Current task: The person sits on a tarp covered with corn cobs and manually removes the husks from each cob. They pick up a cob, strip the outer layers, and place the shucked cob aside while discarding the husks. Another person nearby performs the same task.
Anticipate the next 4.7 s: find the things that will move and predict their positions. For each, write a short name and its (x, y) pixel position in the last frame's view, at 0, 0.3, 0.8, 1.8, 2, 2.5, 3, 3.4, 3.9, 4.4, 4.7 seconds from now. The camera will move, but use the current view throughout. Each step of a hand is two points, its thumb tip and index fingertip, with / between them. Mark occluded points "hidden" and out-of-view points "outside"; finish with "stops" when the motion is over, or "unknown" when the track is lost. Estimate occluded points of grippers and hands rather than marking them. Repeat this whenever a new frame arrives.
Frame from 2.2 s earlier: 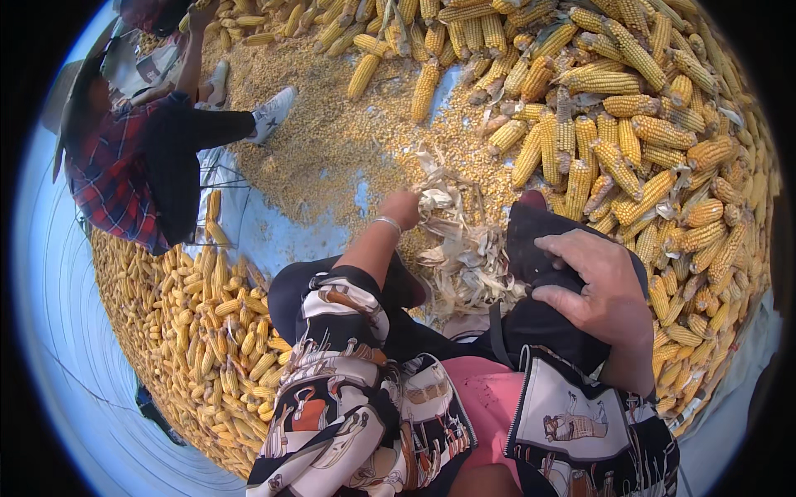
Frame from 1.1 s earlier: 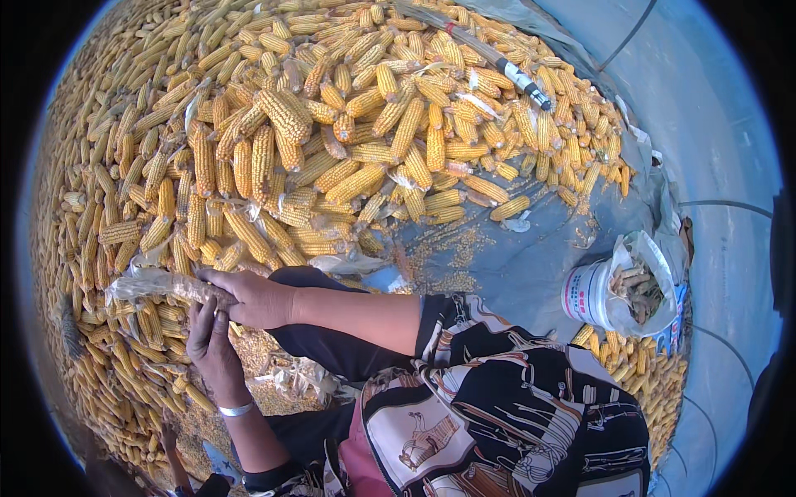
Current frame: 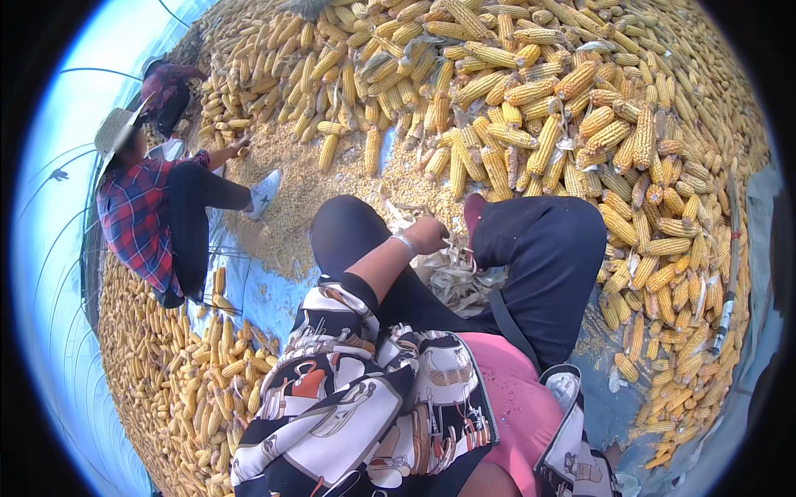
bunch of yellow corn cobs: hidden hidden (482, 155) (481, 172) (478, 180) (452, 173) (462, 189) (469, 199) (479, 204) (479, 195) (459, 150)
half-bare corn cob: hidden hidden hidden (451, 156) (447, 161) (407, 167) stops
left hand: (442, 247)/(444, 237) (420, 241)/(420, 229) (459, 188)/(453, 192) (451, 160)/(472, 164) (440, 163)/(459, 166) (441, 167)/(436, 171) (458, 210)/(443, 220) (397, 269)/(398, 253) (462, 198)/(452, 197) (460, 199)/(465, 194) (444, 156)/(443, 144)
right hand: (616, 407)/(621, 402) (605, 288)/(606, 279) (520, 159)/(524, 138) (482, 186)/(504, 164) (480, 197)/(487, 188) (453, 191)/(454, 190) (493, 206)/(488, 192) (514, 237)/(513, 228) (500, 222)/(497, 214) (502, 195)/(494, 197) (485, 148)/(475, 146)

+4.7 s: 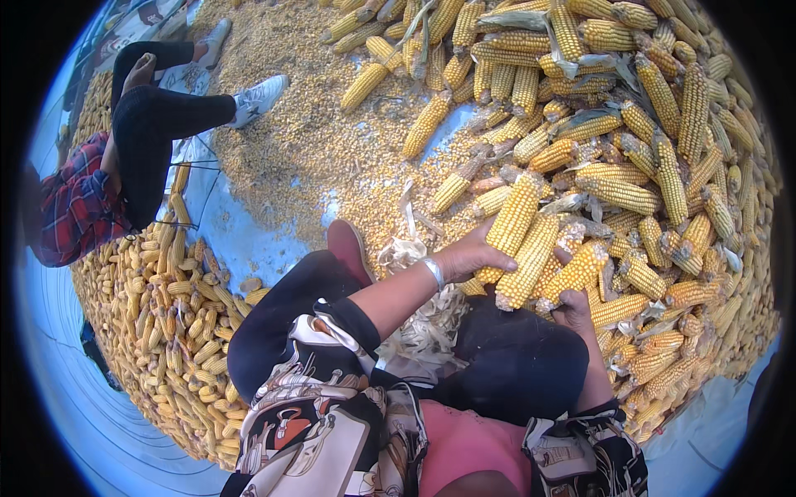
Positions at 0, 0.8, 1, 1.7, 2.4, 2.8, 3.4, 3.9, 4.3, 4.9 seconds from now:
bunch of yellow corn cobs: (537, 252) (265, 416) (134, 437) hidden hidden hidden hidden hidden hidden hidden
half-bare corn cob: (456, 184) (456, 184) (456, 184) (456, 184) (466, 172) (461, 142) hidden hidden hidden hidden
yellow corn cob: (473, 286) (473, 286) (473, 286) (473, 286) (473, 286) (473, 286) (473, 286) (473, 286) (465, 269) (448, 292)
thin bare pinkish cob: (469, 254) (469, 254) (469, 254) (469, 254) (469, 254) (469, 254) (469, 254) (469, 254) (469, 254) (460, 233)
left hand: (516, 269)/(524, 221) (241, 436)/(243, 402) (156, 456)/(140, 427) (198, 302)/(205, 288) (457, 194)/(447, 174) (448, 174)/(442, 159) (142, 358)/(130, 359) (388, 252)/(396, 245) (448, 273)/(453, 256) (454, 257)/(445, 257)
right hand: (564, 298)/(556, 250) (267, 478)/(249, 402) (129, 473)/(111, 418) (409, 279)/(421, 245) (450, 353)/(451, 305) (451, 348)/(450, 304) (431, 339)/(425, 298) (486, 331)/(493, 289) (500, 349)/(506, 302) (495, 333)/(501, 291)

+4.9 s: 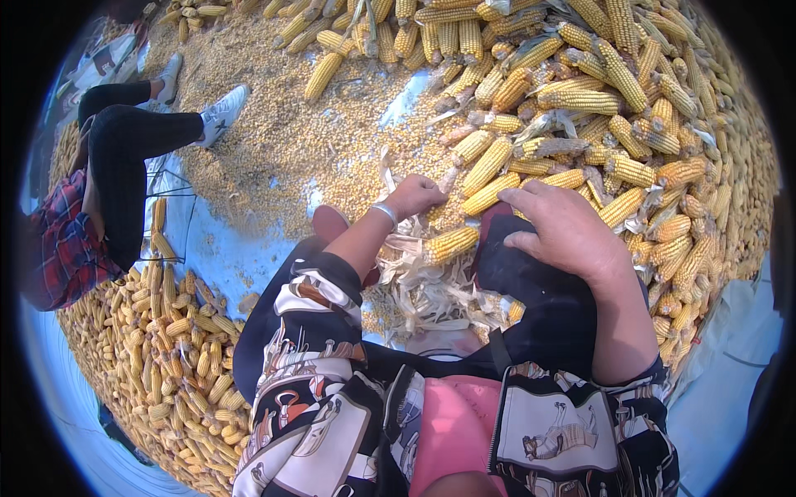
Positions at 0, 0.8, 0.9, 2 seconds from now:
yellow corn cob: (450, 245) (464, 252) (465, 252) (126, 473)
left hand: (447, 207)/(437, 211) (465, 274)/(450, 265) (466, 274)/(450, 264) (151, 468)/(137, 441)
right hand: (513, 237)/(505, 194) (496, 278)/(486, 233) (497, 278)/(486, 232) (445, 257)/(427, 204)

